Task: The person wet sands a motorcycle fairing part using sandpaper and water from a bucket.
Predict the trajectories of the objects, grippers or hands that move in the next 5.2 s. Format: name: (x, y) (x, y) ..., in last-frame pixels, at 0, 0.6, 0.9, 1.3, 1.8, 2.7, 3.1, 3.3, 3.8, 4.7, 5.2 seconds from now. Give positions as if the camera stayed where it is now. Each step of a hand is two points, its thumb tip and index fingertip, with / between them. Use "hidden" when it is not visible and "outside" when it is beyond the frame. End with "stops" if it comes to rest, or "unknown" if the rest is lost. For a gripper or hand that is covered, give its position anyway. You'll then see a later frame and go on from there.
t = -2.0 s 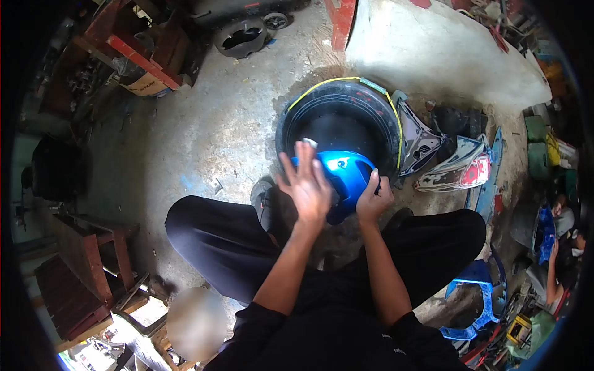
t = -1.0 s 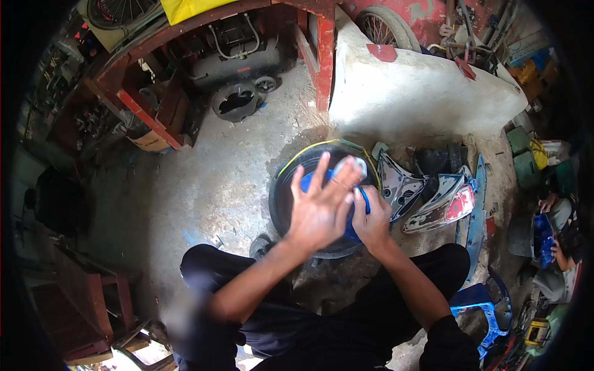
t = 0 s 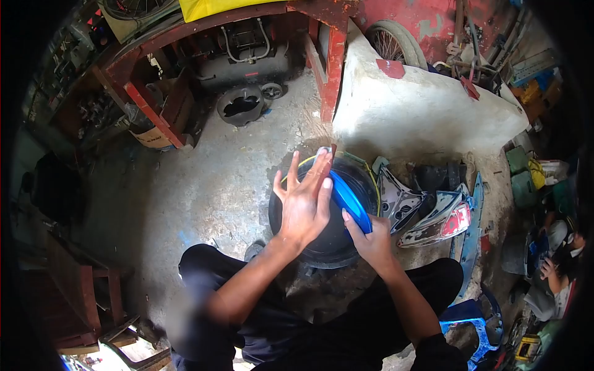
small glossy blue fairing part: (348, 200) (353, 200) (362, 216) (353, 208) (359, 214) (362, 213) (362, 214) (342, 193) (353, 208) (359, 210) (334, 190)
sandpaper with red backing pad: (328, 159) (331, 163) (351, 180) (334, 167) (346, 175) (360, 185) (364, 184) (370, 190) (336, 170) (345, 174) (371, 201)
left hand: (329, 182)/(331, 157) (336, 185)/(337, 157) (347, 202)/(357, 175) (337, 188)/(341, 163) (348, 201)/(357, 176) (356, 209)/(365, 186) (357, 211)/(369, 188) (361, 217)/(372, 192) (338, 191)/(343, 167) (345, 200)/(356, 177) (363, 227)/(375, 203)

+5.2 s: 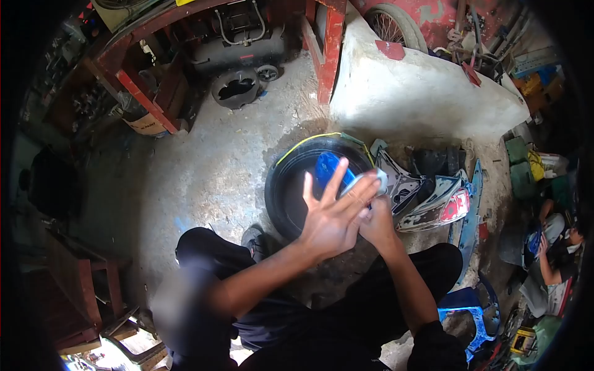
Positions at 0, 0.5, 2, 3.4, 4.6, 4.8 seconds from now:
small glossy blue fairing part: (332, 171) (363, 199) (356, 194) (359, 182) (358, 171) (364, 180)
sandpaper with red backing pad: (371, 183) (361, 170) (340, 151) (333, 147) (319, 134) (344, 141)
left hand: (362, 209)/(375, 185) (355, 197)/(364, 170) (342, 177)/(340, 148) (342, 177)/(337, 146) (330, 166)/(328, 131) (345, 175)/(350, 141)
right hand: (348, 196)/(349, 193) (350, 198)/(355, 204) (346, 198)/(347, 202) (350, 194)/(349, 199) (359, 190)/(355, 184) (356, 195)/(355, 190)

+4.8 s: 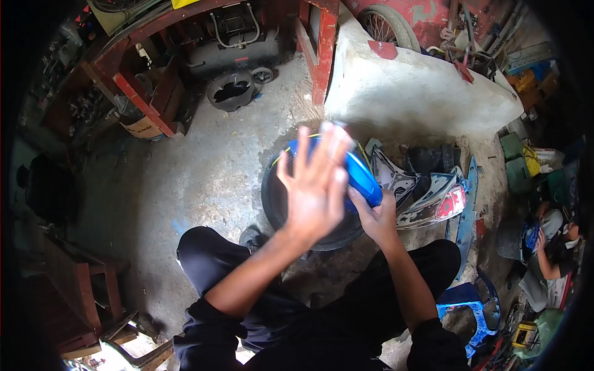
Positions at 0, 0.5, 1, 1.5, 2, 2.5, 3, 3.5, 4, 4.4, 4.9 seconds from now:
small glossy blue fairing part: (358, 176) (350, 184) (342, 181) (347, 183) (355, 195) (356, 199) (357, 198) (329, 174) (334, 177) (346, 186) (343, 174)
sandpaper with red backing pad: (338, 137) (328, 143) (312, 139) (324, 142) (340, 162) (348, 173) (350, 174) (357, 182) (353, 174) (328, 149) (306, 143)
left hand: (339, 170)/(343, 137) (332, 168)/(334, 136) (321, 156)/(320, 133) (321, 161)/(326, 134) (346, 191)/(350, 165) (347, 197)/(358, 174) (349, 193)/(356, 168) (352, 206)/(365, 182) (348, 198)/(356, 172) (328, 172)/(332, 146) (306, 154)/(308, 134)
right hand: (352, 191)/(350, 186) (344, 193)/(343, 193) (345, 195)/(344, 199) (346, 194)/(347, 198) (344, 198)/(344, 194) (342, 194)/(342, 189) (345, 193)/(346, 192) (346, 199)/(342, 187) (342, 198)/(341, 192) (340, 193)/(339, 187) (343, 189)/(344, 189)

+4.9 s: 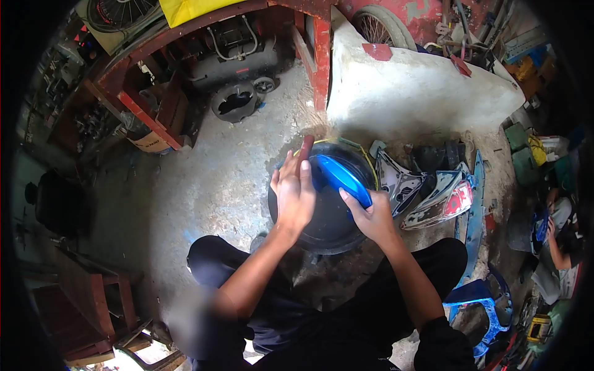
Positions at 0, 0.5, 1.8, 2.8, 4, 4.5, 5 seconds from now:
small glossy blue fairing part: (343, 179) (347, 181) (359, 188) (356, 189) (354, 193) (358, 188) (361, 192)
sandpaper with red backing pad: (305, 151) (307, 157) (343, 175) (347, 181) (333, 179) (321, 166) (332, 166)
left hand: (305, 162)/(307, 142) (311, 167)/(309, 143) (350, 193)/(354, 174) (347, 200)/(355, 183) (339, 192)/(347, 173) (329, 186)/(330, 162) (339, 189)/(341, 163)
right hand: (343, 194)/(344, 194) (349, 196)/(351, 205) (352, 195)/(352, 197) (347, 195)/(347, 195) (346, 198)/(346, 202) (360, 192)/(356, 192) (366, 187)/(361, 190)

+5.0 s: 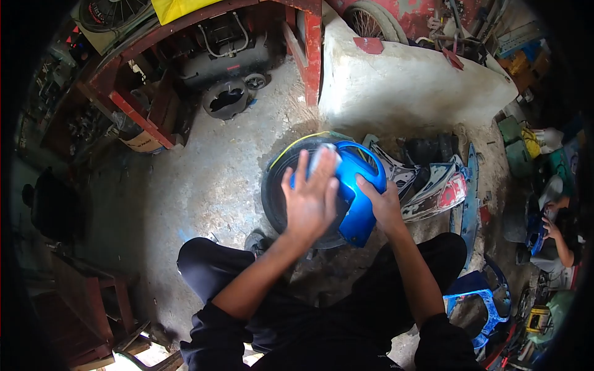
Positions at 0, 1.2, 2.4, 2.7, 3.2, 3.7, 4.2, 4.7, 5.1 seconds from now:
small glossy blue fairing part: (355, 184) (328, 168) (315, 214) (308, 197) (301, 186) (309, 197) (311, 206) (308, 203) (316, 200)
sandpaper with red backing pad: (325, 158) (341, 175) hidden hidden (321, 169) (317, 184) (320, 185) (320, 186) (326, 181)
left hand: (332, 181)/(333, 155) (319, 167)/(315, 182) (307, 202)/(304, 208) (304, 185)/(297, 186) (305, 191)/(297, 181) (307, 205)/(309, 188) (302, 200)/(319, 197) (304, 204)/(317, 197) (312, 207)/(320, 200)
right hand: (359, 179)/(354, 182) (343, 183)/(342, 164) (313, 194)/(323, 190) (310, 182)/(314, 180) (318, 174)/(321, 165) (316, 194)/(315, 182) (315, 198)/(315, 188) (319, 194)/(316, 185) (325, 185)/(323, 180)

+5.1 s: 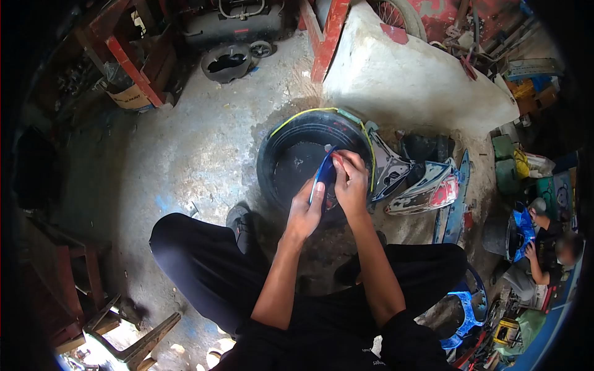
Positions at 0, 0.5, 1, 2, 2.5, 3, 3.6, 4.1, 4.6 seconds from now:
small glossy blue fairing part: (324, 175) (321, 187) (314, 169) (312, 174) (309, 177) (320, 185) (313, 183) stops
sandpaper with red backing pad: (336, 157) (334, 161) (311, 175) (314, 165) (314, 174) (333, 159) (313, 175) (317, 168) (327, 152)
left hand: (320, 182)/(326, 177) (309, 179)/(328, 189) (296, 174)/(318, 176) (296, 177)/(319, 173) (289, 176)/(315, 173) (298, 175)/(318, 176) (290, 173)/(313, 174) (292, 174)/(316, 183) (291, 174)/(313, 174)
right hand: (335, 161)/(333, 155) (330, 166)/(329, 160) (310, 183)/(308, 173) (313, 178)/(311, 168) (317, 189)/(312, 173) (334, 173)/(331, 158) (316, 186)/(315, 175) (320, 183)/(320, 170) (327, 166)/(325, 154)

